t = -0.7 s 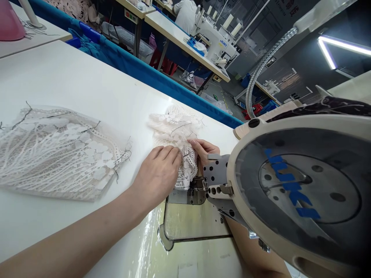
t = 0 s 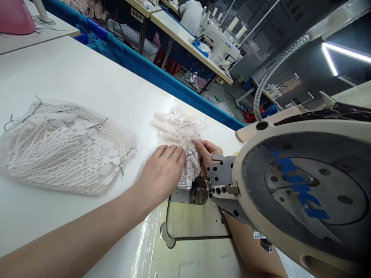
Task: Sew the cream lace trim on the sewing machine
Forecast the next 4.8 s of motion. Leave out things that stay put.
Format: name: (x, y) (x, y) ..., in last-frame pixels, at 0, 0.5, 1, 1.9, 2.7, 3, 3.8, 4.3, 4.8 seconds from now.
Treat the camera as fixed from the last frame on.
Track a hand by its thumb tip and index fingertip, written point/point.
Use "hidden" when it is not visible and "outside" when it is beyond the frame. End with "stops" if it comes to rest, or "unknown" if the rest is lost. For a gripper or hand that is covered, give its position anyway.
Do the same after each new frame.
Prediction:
cream lace piece: (188, 162) (191, 173) (211, 197) stops
cream lace piece: (67, 148) (67, 148) (59, 151) (191, 244) (180, 221) (179, 217) (184, 211) (185, 211) (184, 200)
left hand: (176, 162)/(184, 152) (182, 165)/(185, 159) (97, 170)/(100, 165) (212, 274)/(211, 255) (196, 228)/(200, 205) (195, 227)/(200, 206) outside/(201, 240) (193, 259)/(188, 248) (196, 226)/(194, 221)

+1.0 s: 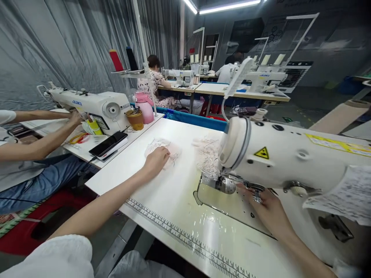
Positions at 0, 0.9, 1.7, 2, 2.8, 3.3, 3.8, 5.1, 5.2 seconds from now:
cream lace piece: (161, 151) (214, 206) (209, 197) (209, 195) (209, 187) (209, 185) (210, 182) (212, 185) (212, 185)
left hand: (171, 155)/(172, 155) (223, 218)/(226, 212) (217, 197)/(223, 188) (216, 196)/(222, 188) (215, 212)/(216, 196) (206, 194)/(205, 192) (213, 188)/(215, 192) (214, 197)/(223, 188) (215, 197)/(223, 188)

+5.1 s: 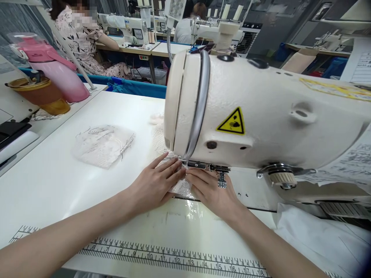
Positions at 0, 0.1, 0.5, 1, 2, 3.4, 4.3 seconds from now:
cream lace piece: (174, 170) (174, 170) (171, 168) (169, 163) (170, 161) (168, 164) (166, 163)
left hand: (176, 185)/(185, 171) (177, 185)/(186, 170) (172, 184)/(182, 173) (173, 182)/(180, 170) (178, 183)/(183, 170) (166, 180)/(174, 179) (170, 191)/(182, 173)
right hand: (196, 178)/(187, 178) (197, 177)/(188, 177) (190, 181)/(181, 179) (188, 182)/(179, 182) (196, 179)/(185, 177) (188, 181)/(180, 183) (179, 193)/(174, 197)

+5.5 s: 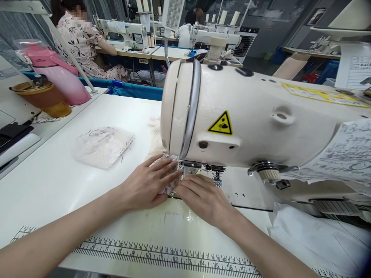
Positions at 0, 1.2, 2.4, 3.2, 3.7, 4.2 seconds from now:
cream lace piece: (169, 168) (162, 161) (161, 153) (159, 149) (160, 147) (161, 147)
left hand: (168, 188)/(182, 172) (174, 185)/(177, 179) (172, 182)/(182, 172) (174, 179)/(181, 170) (173, 177)/(179, 168) (173, 177)/(177, 169)
right hand: (186, 188)/(178, 192) (185, 183)/(179, 183) (185, 184)/(182, 174) (186, 179)/(185, 166) (186, 179)/(182, 169) (185, 182)/(182, 169)

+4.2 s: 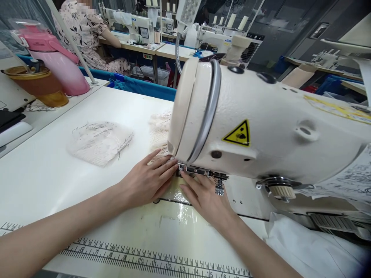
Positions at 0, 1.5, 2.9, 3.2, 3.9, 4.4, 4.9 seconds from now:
cream lace piece: (100, 142) (99, 140) outside (129, 231) (169, 204) (167, 197) (167, 202)
left hand: (172, 180)/(177, 171) (145, 150)/(148, 146) outside (151, 178)/(148, 179) (176, 193)/(184, 176) (176, 187)/(183, 174) (176, 188)/(184, 173)
right hand: (184, 185)/(181, 172) (203, 177)/(192, 172) (202, 176)/(193, 168) (201, 175)/(197, 168) (197, 186)/(184, 172) (197, 184)/(187, 174) (198, 185)/(186, 171)

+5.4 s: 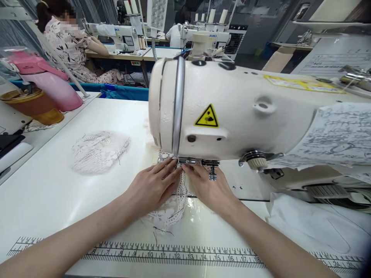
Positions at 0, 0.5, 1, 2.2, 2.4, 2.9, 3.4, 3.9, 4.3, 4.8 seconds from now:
cream lace piece: (167, 195) (165, 186) (170, 178) (167, 175) (167, 174) (163, 168) (160, 164) (161, 162) stops
left hand: (176, 183)/(183, 169) (166, 237)/(168, 225) (172, 192)/(174, 193) (168, 194)/(180, 185) (169, 192)/(181, 182) (168, 188)/(175, 183) (158, 186)/(170, 180) (164, 186)/(176, 172) (169, 188)/(178, 172) (171, 185)/(179, 170)
right hand: (197, 175)/(184, 165) (194, 186)/(185, 191) (189, 187)/(187, 193) (189, 183)/(181, 185) (191, 180)/(185, 182) (184, 184)/(175, 187) (181, 183)/(173, 184) (186, 179)/(176, 180) (186, 177)/(180, 175) (190, 172)/(182, 171)

